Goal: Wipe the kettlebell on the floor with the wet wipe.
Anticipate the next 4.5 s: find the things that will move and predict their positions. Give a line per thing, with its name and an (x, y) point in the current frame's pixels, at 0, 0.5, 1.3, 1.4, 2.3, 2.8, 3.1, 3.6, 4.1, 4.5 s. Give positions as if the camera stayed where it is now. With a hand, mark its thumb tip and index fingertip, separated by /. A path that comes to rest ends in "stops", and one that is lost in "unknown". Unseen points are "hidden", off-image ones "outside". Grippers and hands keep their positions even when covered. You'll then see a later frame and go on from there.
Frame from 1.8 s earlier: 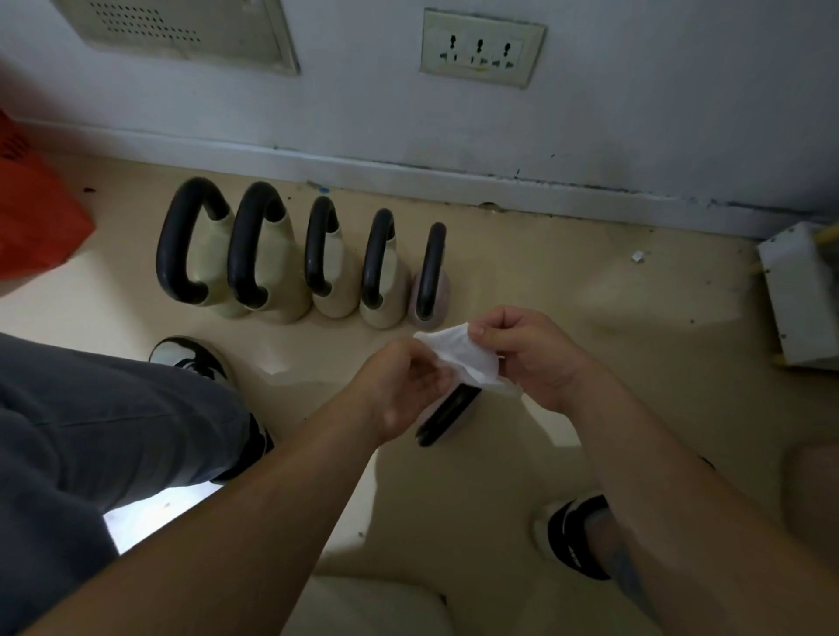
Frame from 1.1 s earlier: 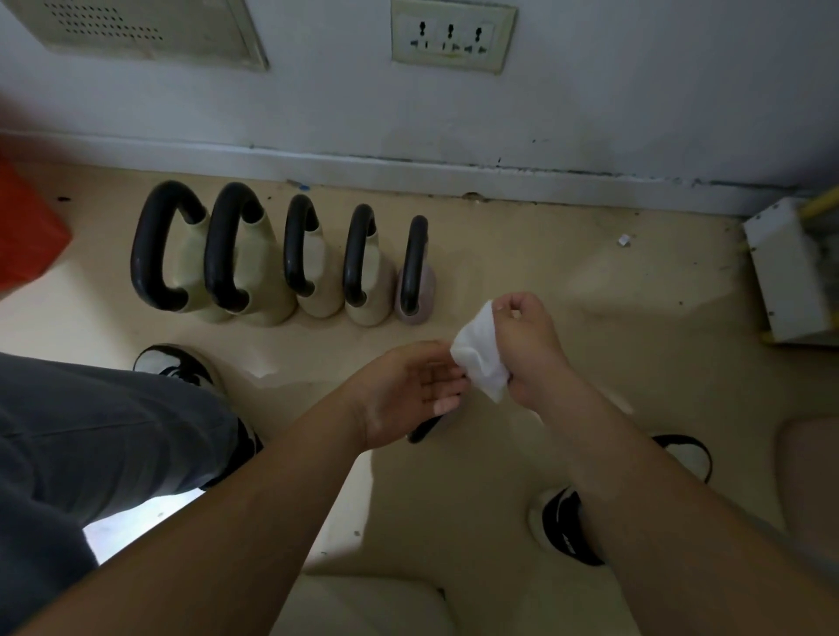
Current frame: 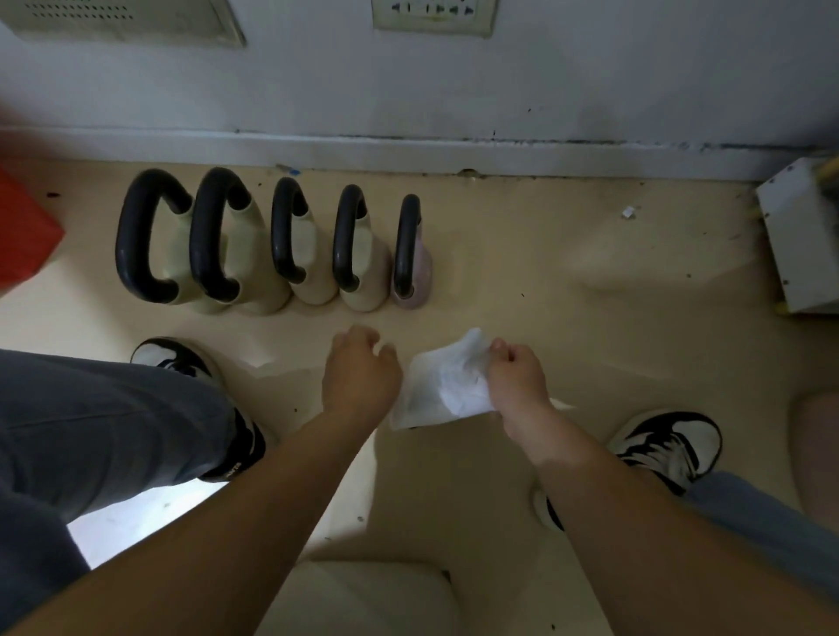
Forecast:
white wet wipe: (448, 383) (485, 335) hidden hidden hidden hidden (466, 397) (463, 378) hidden hidden
left hand: (392, 344)/(379, 339) (481, 347)/(468, 324) (475, 346)/(471, 332) (477, 353)/(474, 349) (480, 350)/(471, 312) (522, 325)/(504, 292) (514, 309)/(491, 273) (512, 303)/(492, 307) (473, 357)/(472, 313) (475, 341)/(471, 334)
right hand: (501, 339)/(491, 355) (488, 364)/(461, 369) (471, 399)/(458, 363) (476, 396)/(464, 378) (468, 388)/(455, 366) (472, 397)/(458, 381) (472, 391)/(463, 373) (477, 393)/(460, 372) (474, 383)/(457, 365) (473, 397)/(456, 373)

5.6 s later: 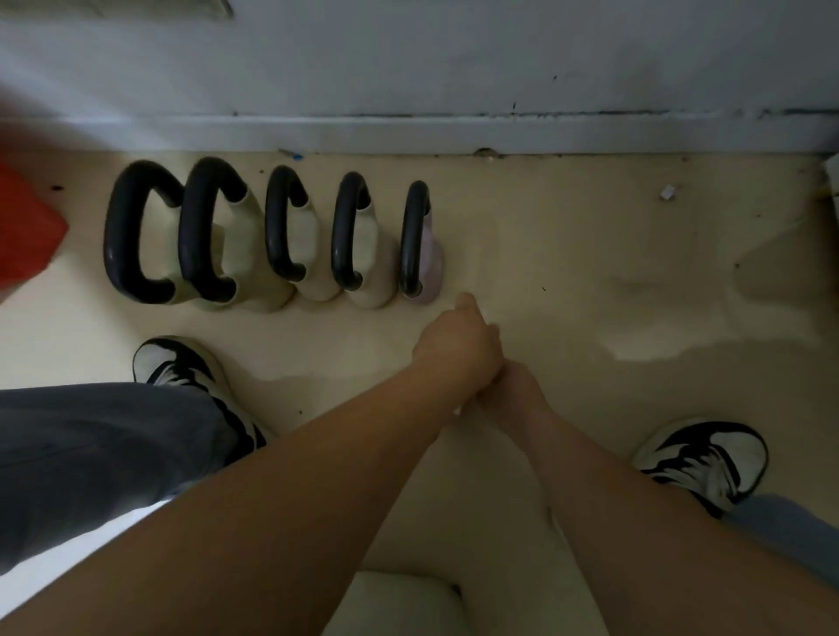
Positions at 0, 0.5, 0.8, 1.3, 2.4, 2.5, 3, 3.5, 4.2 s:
white wet wipe: hidden (464, 365) (451, 386) (424, 437) (452, 338) (468, 327) (558, 289) (546, 262) (353, 262)
purple kettlebell with black handle: hidden (464, 355) (461, 359) (451, 379) (465, 381) (480, 375) (577, 259) (576, 257) (570, 265)
left hand: (492, 322)/(468, 317) (461, 396)/(447, 342) (454, 420)/(434, 369) (427, 437)/(429, 430) (462, 334)/(468, 357) (476, 326)/(498, 366) (574, 230)/(563, 227) (544, 227)/(555, 248) (376, 289)/(361, 294)
right hand: (477, 378)/(473, 370) (475, 380)/(465, 375) (467, 369)/(460, 369) (462, 365)/(461, 363) (472, 365)/(461, 376) (489, 350)/(466, 364) (610, 235)/(585, 247) (608, 221)/(603, 232) (396, 227)/(406, 238)

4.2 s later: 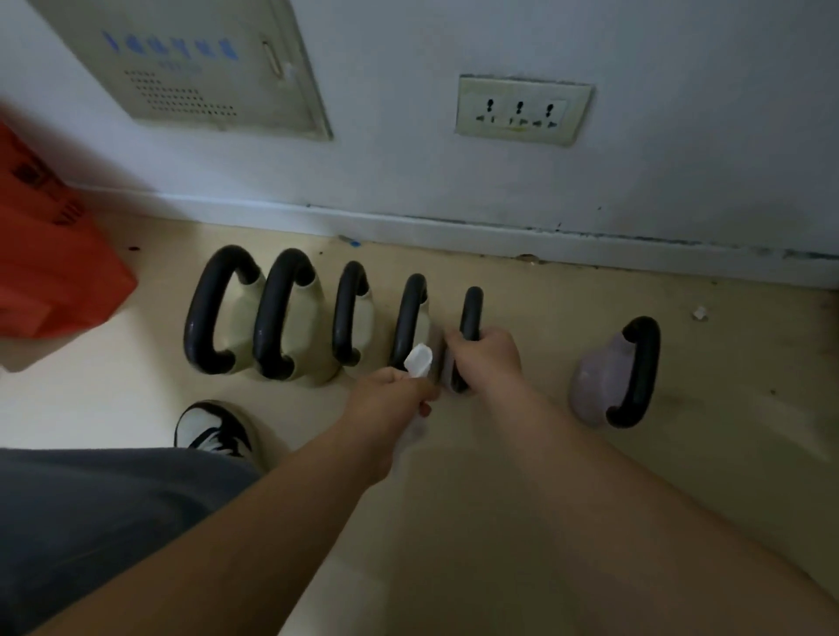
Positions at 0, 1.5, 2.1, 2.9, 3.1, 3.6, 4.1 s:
white wet wipe: (418, 365) (464, 488) (459, 477) (474, 437) (471, 413) (470, 485) hidden
purple kettlebell with black handle: (464, 341) (459, 545) (459, 545) (463, 500) (464, 490) (465, 466) hidden
left hand: (436, 392)/(423, 396) (454, 503)/(443, 495) (416, 475)/(424, 426) (485, 458)/(450, 425) (472, 417)/(463, 430) (474, 498)/(446, 451) (471, 457)/(456, 399)
right hand: (454, 329)/(459, 338) (478, 433)/(459, 445) (477, 427)/(474, 426) (490, 459)/(476, 469) (472, 476)/(458, 485) (465, 483)/(457, 468) (471, 485)/(464, 494)

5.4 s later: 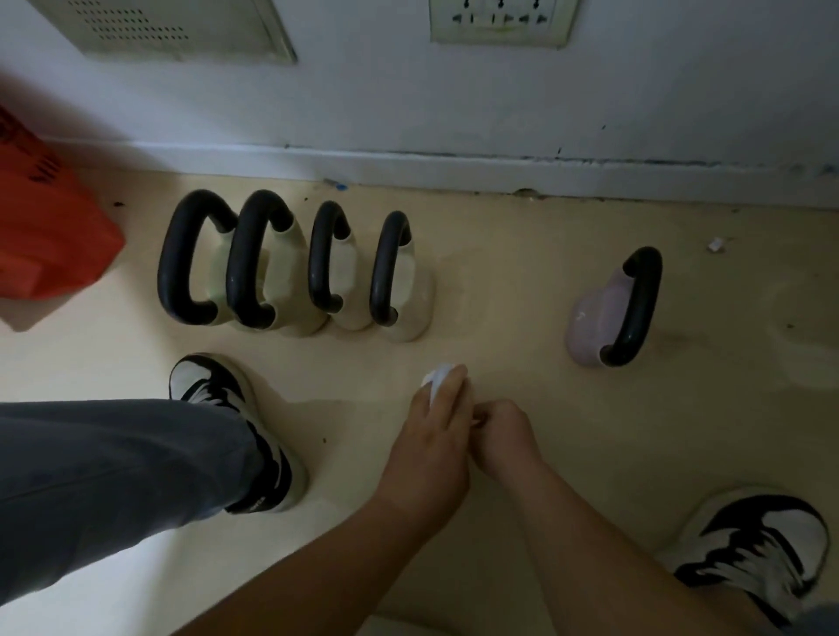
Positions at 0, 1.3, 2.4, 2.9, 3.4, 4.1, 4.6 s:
white wet wipe: (438, 379) (445, 363) hidden (433, 384) (455, 416) (445, 415) (437, 414)
purple kettlebell with black handle: hidden hidden (441, 446) (446, 408) (427, 450) (434, 429) (440, 412)
left hand: (448, 443)/(465, 383) (466, 412)/(470, 396) (455, 372)/(456, 368) (436, 409)/(445, 384) (450, 353)/(448, 365) (455, 384)/(448, 375) (428, 453)/(410, 414)
right hand: (462, 424)/(453, 434) (476, 421)/(472, 424) (463, 429)/(460, 444) (445, 419)/(444, 431) (464, 435)/(462, 441) (458, 436)/(451, 442) (446, 417)/(441, 425)

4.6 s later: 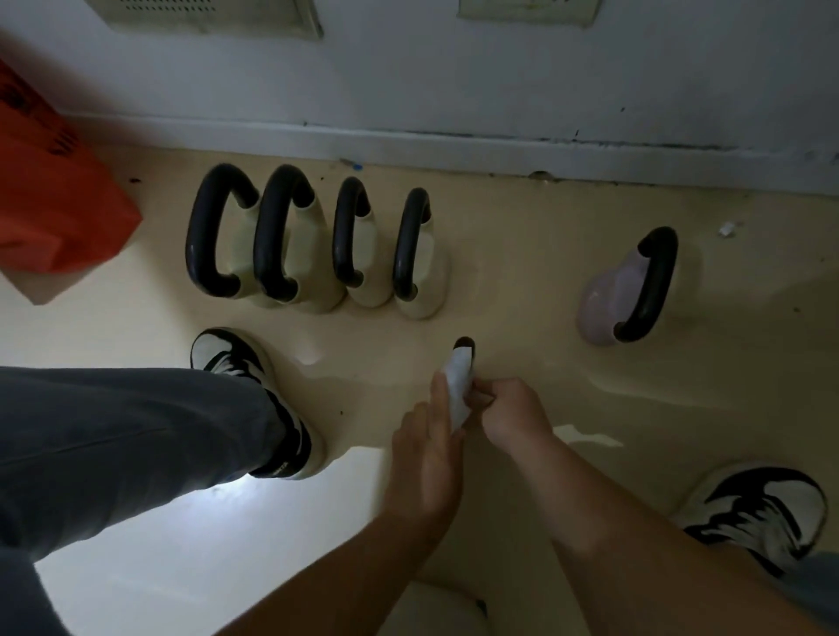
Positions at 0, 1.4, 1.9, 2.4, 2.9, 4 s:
white wet wipe: (458, 384) (427, 456) (418, 428) (435, 382) (427, 346) (443, 533)
purple kettlebell with black handle: (463, 380) (449, 394) (452, 392) (455, 400) stops
left hand: (449, 420)/(431, 384) (424, 449)/(432, 443) (433, 429)/(450, 435) (422, 359)/(445, 368) (430, 335)/(458, 362) (438, 525)/(427, 518)
right hand: (464, 388)/(458, 397) (465, 404)/(462, 391) (456, 391)/(458, 406) (454, 393)/(460, 396) (476, 387)/(466, 409) (472, 397)/(461, 417)

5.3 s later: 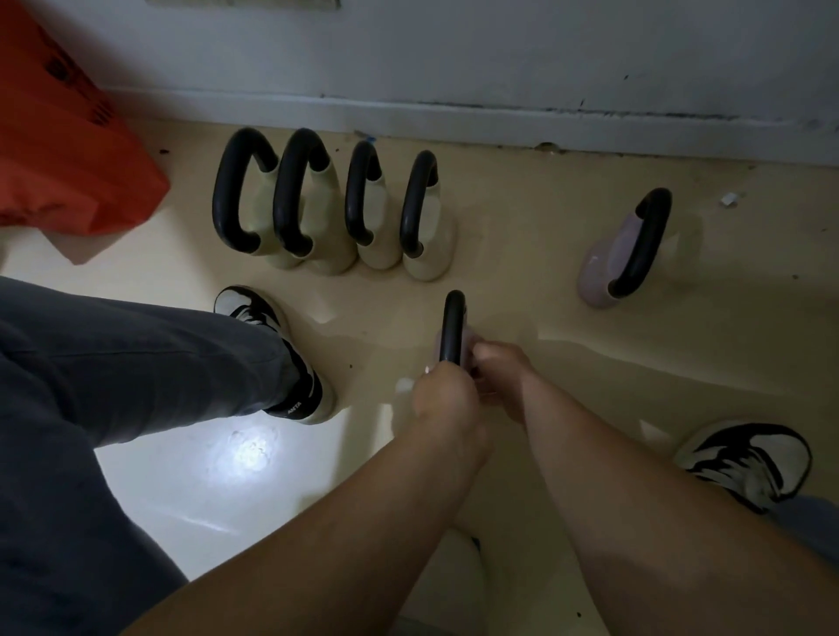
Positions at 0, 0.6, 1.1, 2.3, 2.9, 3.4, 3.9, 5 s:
white wet wipe: (429, 371) hidden hidden (462, 314) (452, 310) hidden hidden (460, 341)
purple kettlebell with black handle: (454, 344) (453, 352) (457, 348) hidden hidden (455, 369) (456, 381) (455, 328)
left hand: (450, 377)/(465, 373) (432, 379)/(440, 378) (441, 336)/(462, 343) (469, 366)/(469, 339) (468, 361)/(476, 337) (469, 303)/(462, 313) (477, 285)/(468, 299) (467, 346)/(442, 305)

